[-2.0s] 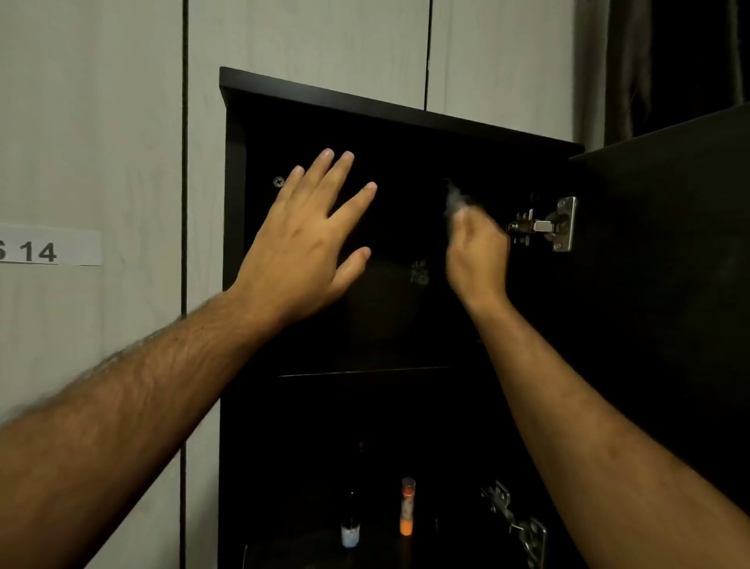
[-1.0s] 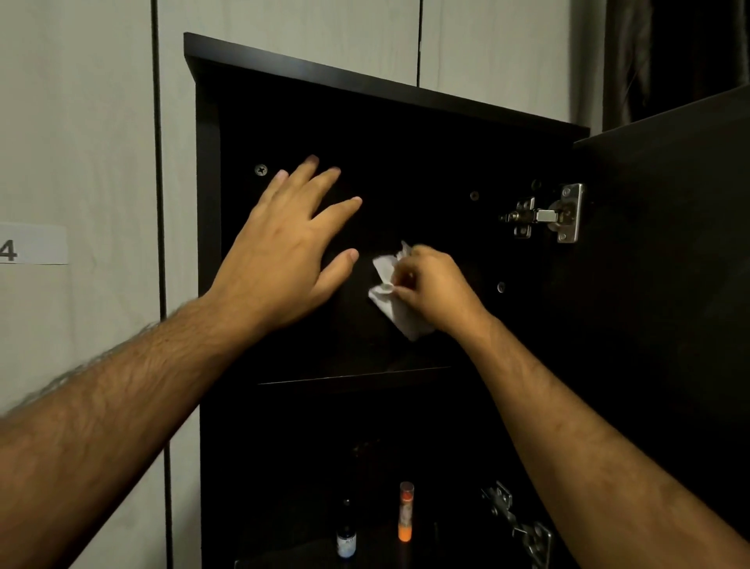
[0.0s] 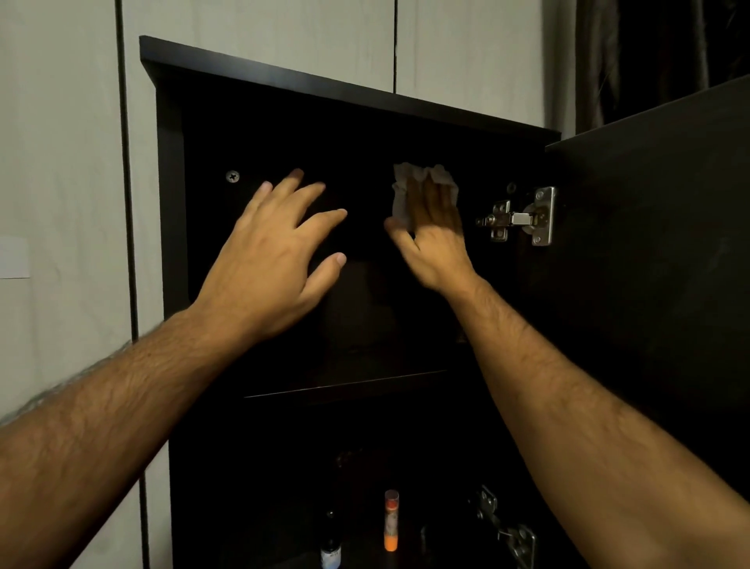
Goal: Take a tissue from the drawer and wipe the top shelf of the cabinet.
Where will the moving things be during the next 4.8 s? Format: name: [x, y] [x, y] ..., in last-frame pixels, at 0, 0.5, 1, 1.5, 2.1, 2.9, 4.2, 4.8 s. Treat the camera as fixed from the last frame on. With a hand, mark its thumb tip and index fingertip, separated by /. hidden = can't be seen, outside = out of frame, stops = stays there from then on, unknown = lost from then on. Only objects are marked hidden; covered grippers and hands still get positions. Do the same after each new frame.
white tissue: [422, 185] [441, 228] [424, 330] [375, 333] [381, 328] [374, 232] [355, 184] [225, 181]
left hand: [342, 251]/[337, 204] [343, 260]/[336, 211] [334, 264]/[330, 214] [330, 262]/[329, 211] [323, 272]/[324, 215] [295, 261]/[297, 209] [204, 227]/[158, 124] [200, 229]/[150, 129]
right hand: [388, 223]/[412, 179] [400, 242]/[451, 225] [440, 327]/[445, 318] [375, 333]/[380, 331] [377, 326]/[388, 326] [387, 226]/[386, 222] [355, 176]/[358, 177] [223, 157]/[227, 151]

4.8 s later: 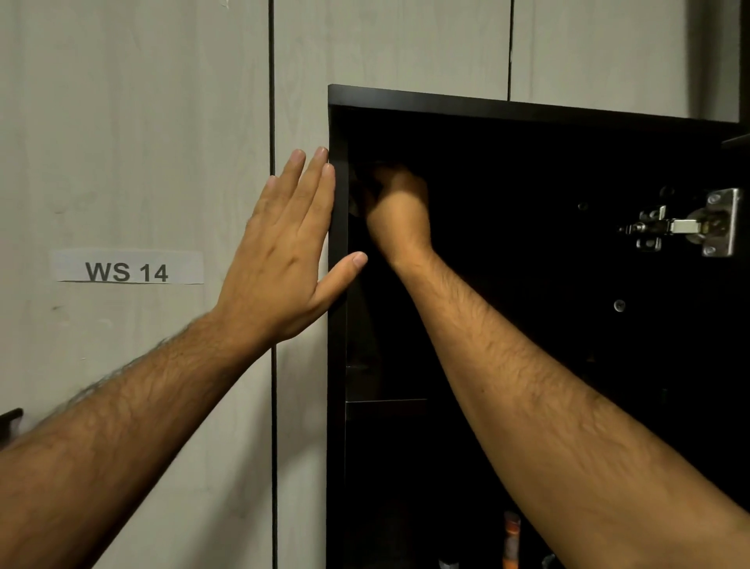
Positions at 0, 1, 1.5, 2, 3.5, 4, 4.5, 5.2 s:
white tissue: [361, 199] [376, 274] [375, 254] [395, 352] [354, 318] [350, 277] [382, 267] [379, 237]
left hand: [359, 245]/[323, 160] [359, 248]/[325, 165] [358, 247]/[324, 168] [353, 247]/[322, 170] [328, 231]/[297, 168] [325, 211]/[297, 150] [312, 186]/[289, 138] [299, 162]/[272, 106]
right hand: [362, 178]/[363, 172] [401, 285]/[387, 270] [384, 257]/[382, 241] [397, 355]/[408, 354] [347, 339]/[339, 309] [349, 285]/[330, 273] [361, 232]/[350, 230] [358, 223]/[342, 214]

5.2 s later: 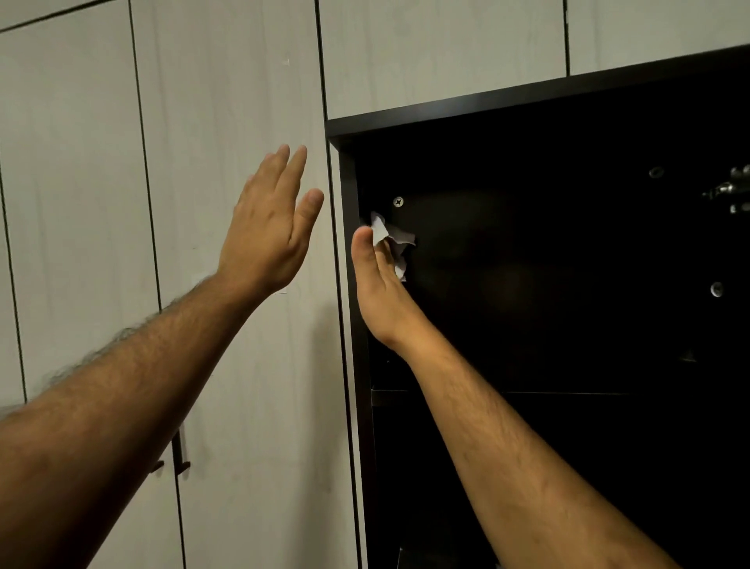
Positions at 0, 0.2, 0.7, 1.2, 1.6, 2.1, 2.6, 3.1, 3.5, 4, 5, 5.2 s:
white tissue: [393, 241] [393, 195] [380, 177] [343, 172] [346, 250] [362, 367] [398, 391] [457, 389] [690, 403] [723, 326] [711, 328] [697, 362]
left hand: [314, 188]/[297, 146] [312, 181]/[294, 138] [305, 182]/[291, 139] [283, 205]/[276, 166] [285, 229]/[284, 192] [340, 277]/[329, 221] [338, 292]/[325, 231] [370, 316]/[357, 243] [461, 286]/[438, 211] [568, 285]/[529, 211] [496, 303]/[484, 233] [485, 327]/[479, 258]
right hand: [357, 233]/[367, 224] [351, 171]/[361, 169] [338, 184]/[360, 160] [293, 209]/[342, 150] [291, 316]/[344, 233] [314, 449]/[367, 357] [378, 391]/[389, 348] [452, 400]/[447, 368] [679, 409]/[657, 391] [713, 325]/[703, 318] [728, 344]/[727, 337] [733, 391]/[710, 383]

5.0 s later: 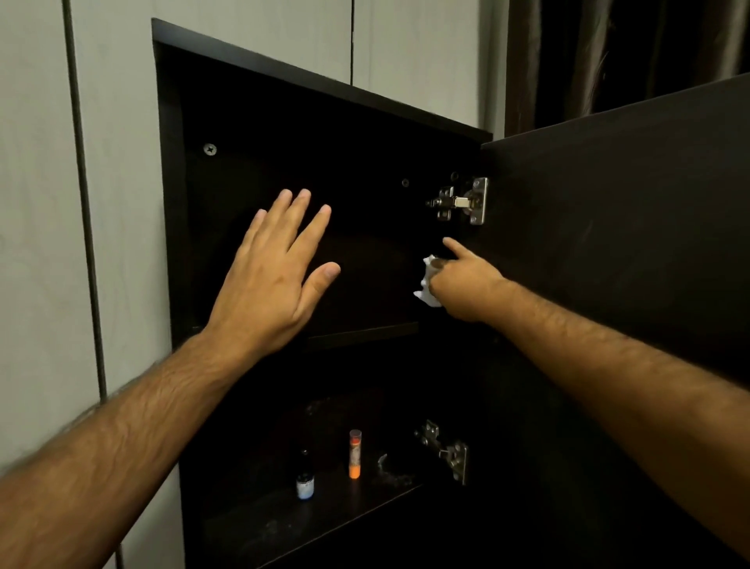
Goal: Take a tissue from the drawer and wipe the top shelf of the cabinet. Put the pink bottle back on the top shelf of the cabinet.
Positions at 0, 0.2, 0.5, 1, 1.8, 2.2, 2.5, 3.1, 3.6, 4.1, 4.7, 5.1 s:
white tissue: [428, 283] [419, 304] [377, 314] [348, 326] [356, 391] [334, 487] outside outside outside outside outside outside
left hand: [334, 260]/[320, 201] [324, 279]/[314, 222] [314, 285]/[303, 228] [285, 344]/[271, 284] [317, 423]/[296, 352] [283, 509]/[258, 444] outside outside unknown
right hand: [435, 291]/[432, 288] [435, 318]/[424, 316] [400, 349]/[375, 317] [366, 368]/[354, 325] [383, 407]/[365, 377] [351, 490]/[336, 468] outside outside outside outside outside outside

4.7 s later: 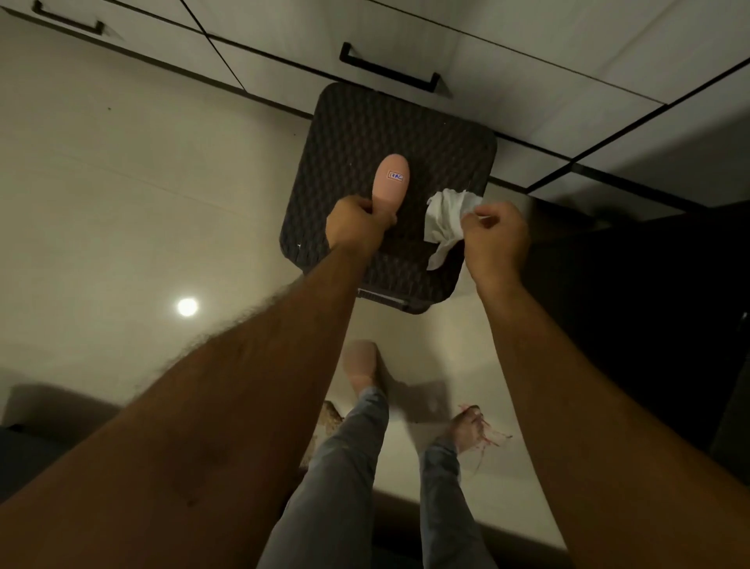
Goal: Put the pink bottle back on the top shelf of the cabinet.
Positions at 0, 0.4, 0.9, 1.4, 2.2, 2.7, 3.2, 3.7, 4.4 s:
white tissue: [448, 221] [480, 251] stops
pink bottle: [390, 188] [551, 161] hidden hidden hidden hidden hidden hidden hidden
left hand: [392, 215]/[378, 210] [533, 221]/[501, 191] unknown
right hand: [466, 215]/[472, 207] [587, 167]/[579, 161] unknown

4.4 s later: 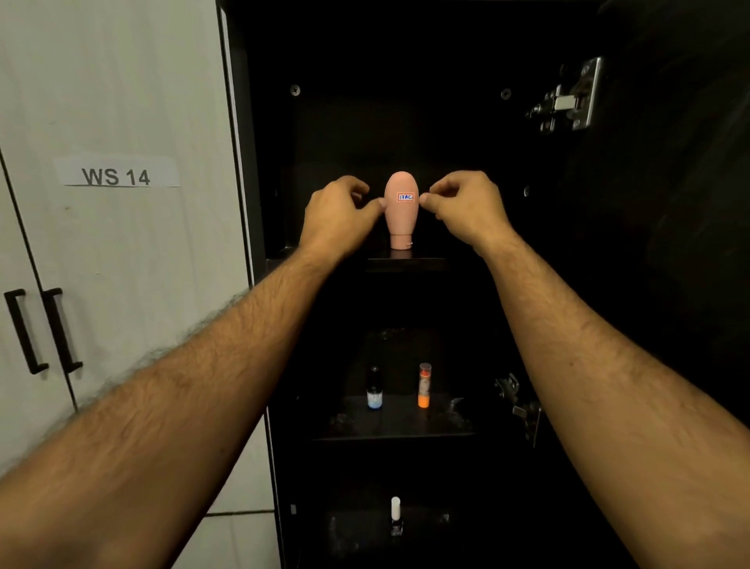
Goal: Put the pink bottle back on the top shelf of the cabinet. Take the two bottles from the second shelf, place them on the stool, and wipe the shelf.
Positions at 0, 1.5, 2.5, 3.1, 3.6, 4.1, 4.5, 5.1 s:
small dark bottle with pale blue label: [375, 392] [375, 392] [379, 387] [284, 421] [88, 518] outside outside outside
slim orange tube bottle: [424, 386] [424, 386] [422, 381] [345, 410] [156, 512] outside outside outside
left hand: [381, 195]/[364, 181] [355, 371]/[353, 356] [383, 394]/[368, 377] [288, 430]/[278, 409] [86, 532]/[92, 516] outside outside outside
right hand: [419, 193]/[428, 189] [429, 379]/[432, 380] [414, 389]/[424, 396] [329, 422]/[329, 419] [128, 526]/[130, 529] outside outside outside

